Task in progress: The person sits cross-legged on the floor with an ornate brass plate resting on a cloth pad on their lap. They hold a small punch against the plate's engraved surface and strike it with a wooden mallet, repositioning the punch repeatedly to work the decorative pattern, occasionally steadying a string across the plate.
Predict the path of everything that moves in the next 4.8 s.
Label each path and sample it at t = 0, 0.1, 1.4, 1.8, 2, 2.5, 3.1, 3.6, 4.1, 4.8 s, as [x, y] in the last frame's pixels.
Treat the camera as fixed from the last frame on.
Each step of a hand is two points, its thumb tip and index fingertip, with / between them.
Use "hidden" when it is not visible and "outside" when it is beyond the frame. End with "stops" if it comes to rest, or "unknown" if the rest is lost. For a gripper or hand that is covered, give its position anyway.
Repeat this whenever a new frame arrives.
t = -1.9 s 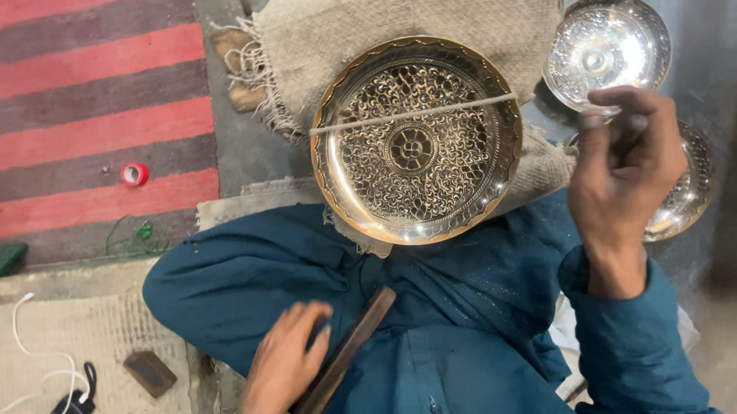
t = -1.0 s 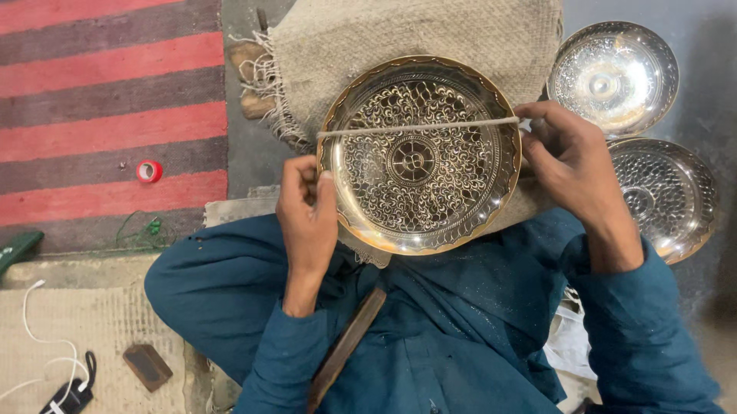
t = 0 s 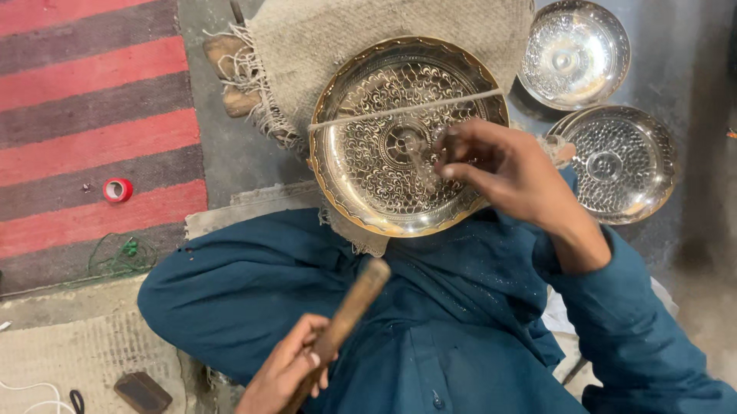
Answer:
wooden mallet stick: [334, 336] [319, 309] [348, 156] [347, 173] [350, 155] [342, 171] [343, 171] [336, 147] [331, 147] [348, 130]
small metal punch: [446, 149] [440, 150] [434, 151] [435, 157] [431, 151] [434, 155] [430, 155] [426, 153] [438, 151] [449, 153]
left hand: [319, 356]/[334, 331] [320, 332]/[319, 295] [321, 214]/[325, 137] [317, 206]/[327, 136] [318, 206]/[324, 135] [311, 206]/[326, 139] [310, 201]/[323, 137] [312, 199]/[319, 129] [300, 199]/[300, 128] [312, 154]/[359, 92]
right hand: [451, 175]/[445, 149] [441, 173]/[438, 156] [434, 176]/[433, 145] [432, 176]/[426, 145] [432, 176]/[428, 147] [429, 174]/[428, 150] [427, 174]/[423, 147] [429, 174]/[423, 148] [437, 172]/[435, 141] [441, 173]/[449, 145]

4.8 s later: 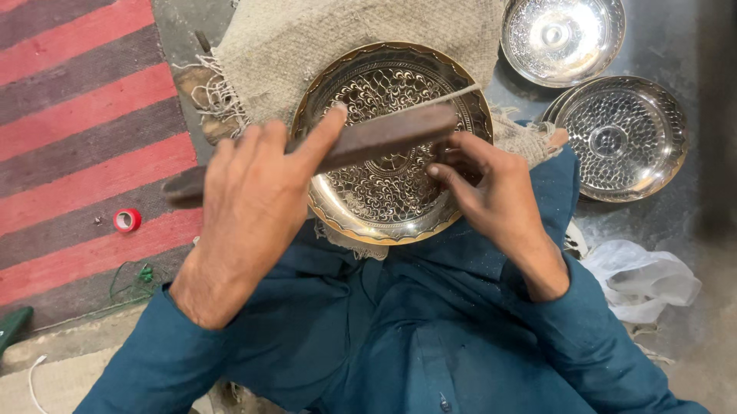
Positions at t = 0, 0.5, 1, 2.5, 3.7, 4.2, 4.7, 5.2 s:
wooden mallet stick: [317, 153] [338, 160] [338, 160] [325, 167] [326, 156] [324, 122] [334, 161] [338, 147]
left hand: [298, 170]/[334, 105] [310, 202]/[319, 130] [313, 205]/[324, 126] [298, 190]/[318, 127] [299, 181]/[318, 118] [296, 177]/[313, 110] [305, 198]/[311, 137] [306, 182]/[332, 111]
right hand: [433, 171]/[438, 142] [435, 174]/[434, 150] [433, 174]/[434, 151] [427, 174]/[429, 142] [429, 173]/[431, 144] [426, 175]/[428, 142] [433, 180]/[436, 167] [429, 179]/[436, 163]

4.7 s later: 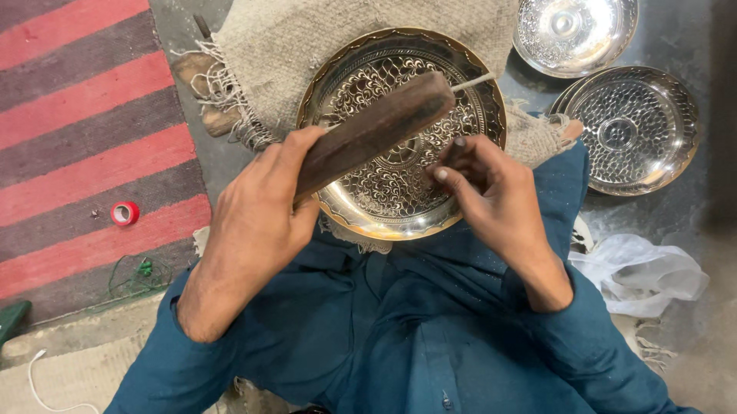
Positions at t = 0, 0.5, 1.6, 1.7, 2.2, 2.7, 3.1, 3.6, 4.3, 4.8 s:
wooden mallet stick: [340, 153] [346, 128] [353, 125] [345, 132] [336, 146] [356, 127] [365, 118] [334, 143] [315, 286] [366, 353]
small metal punch: [454, 153] [451, 152] [444, 149] [444, 149] [442, 152] [442, 149] [441, 148] [440, 152] [475, 172] [451, 166]
left hand: [309, 191]/[316, 128] [310, 175]/[338, 101] [313, 176]/[331, 87] [311, 170]/[339, 90] [302, 159]/[336, 98] [308, 165]/[329, 97] [308, 160]/[332, 93] [296, 145]/[338, 88] [308, 319]/[323, 268] [351, 311]/[345, 299]
right hand: [440, 173]/[443, 160] [436, 173]/[444, 155] [433, 171]/[443, 141] [433, 171]/[443, 141] [435, 168]/[440, 141] [436, 170]/[441, 144] [434, 169]/[440, 141] [432, 169]/[439, 143] [448, 198]/[480, 172] [453, 188]/[466, 151]

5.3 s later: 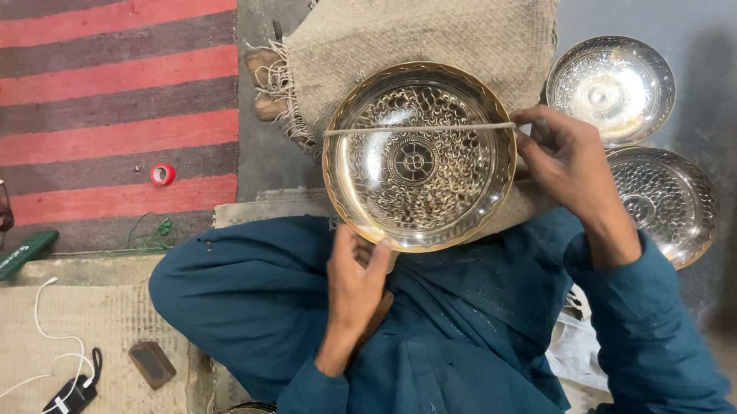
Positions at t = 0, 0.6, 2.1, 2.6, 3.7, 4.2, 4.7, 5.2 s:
wooden mallet stick: [374, 320] [374, 320] [319, 234] [329, 184] [345, 134] [346, 138] [354, 126] [350, 137]
small metal punch: [539, 135] [584, 142] [458, 180] [453, 185] [449, 187] stops
left hand: [387, 241]/[375, 230] [316, 201]/[315, 181] [346, 279]/[338, 227] [320, 240]/[326, 189] [324, 192]/[355, 135] [322, 184]/[356, 140] [329, 196]/[350, 132] [322, 189]/[358, 137]
right hand: [515, 138]/[510, 120] [560, 145]/[567, 133] [453, 200]/[453, 180] [447, 204]/[453, 173] [439, 207]/[449, 174] stops

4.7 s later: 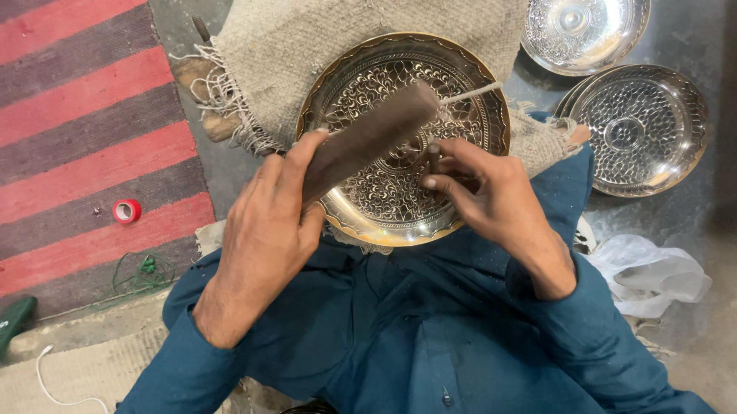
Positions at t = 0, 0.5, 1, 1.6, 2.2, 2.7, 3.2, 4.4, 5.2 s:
wooden mallet stick: [332, 163] [329, 176] [329, 152] [325, 164] [357, 139] [321, 150] [340, 158] [349, 151] [354, 143]
small metal punch: [433, 159] [435, 163] [430, 161] [449, 158] [454, 159] [452, 160] [454, 165] [447, 159] [446, 157]
left hand: [312, 203]/[318, 129] [302, 196]/[328, 134] [309, 201]/[308, 119] [301, 203]/[306, 130] [316, 181]/[343, 87] [300, 147]/[355, 98] [309, 192]/[336, 117] [309, 183]/[340, 113] [310, 174]/[339, 107]
right hand: [429, 183]/[431, 147] [429, 181]/[428, 147] [429, 181]/[430, 147] [443, 181]/[448, 149] [441, 179]/[452, 154] [442, 179]/[452, 154] [436, 184]/[446, 160] [431, 181]/[444, 157] [432, 178]/[444, 151]

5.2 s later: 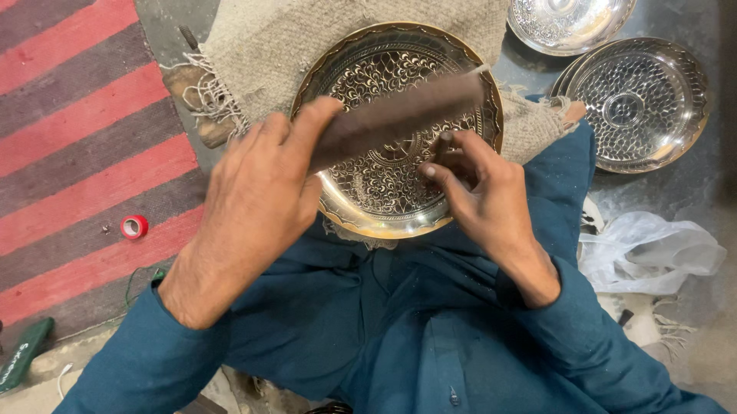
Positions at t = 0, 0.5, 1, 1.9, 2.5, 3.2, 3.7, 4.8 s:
wooden mallet stick: [346, 136] [323, 148] [342, 128] [298, 216] [369, 351] [380, 333] [380, 333] [345, 340]
small metal punch: [442, 147] [440, 153] [440, 147] [518, 135] [515, 97] [512, 61] [526, 70] [440, 126]
left hand: [307, 173]/[330, 104] [293, 153]/[334, 100] [304, 167]/[324, 95] [287, 262]/[286, 197] [359, 353]/[348, 338] [351, 208]/[340, 198] [317, 194]/[313, 175] [354, 359]/[336, 320]
right hand: [430, 169]/[440, 141] [431, 169]/[441, 146] [430, 170]/[436, 145] [494, 142]/[499, 136] [444, 186]/[448, 152] [492, 71]/[482, 58] [502, 83]/[495, 64] [443, 155]/[439, 142]

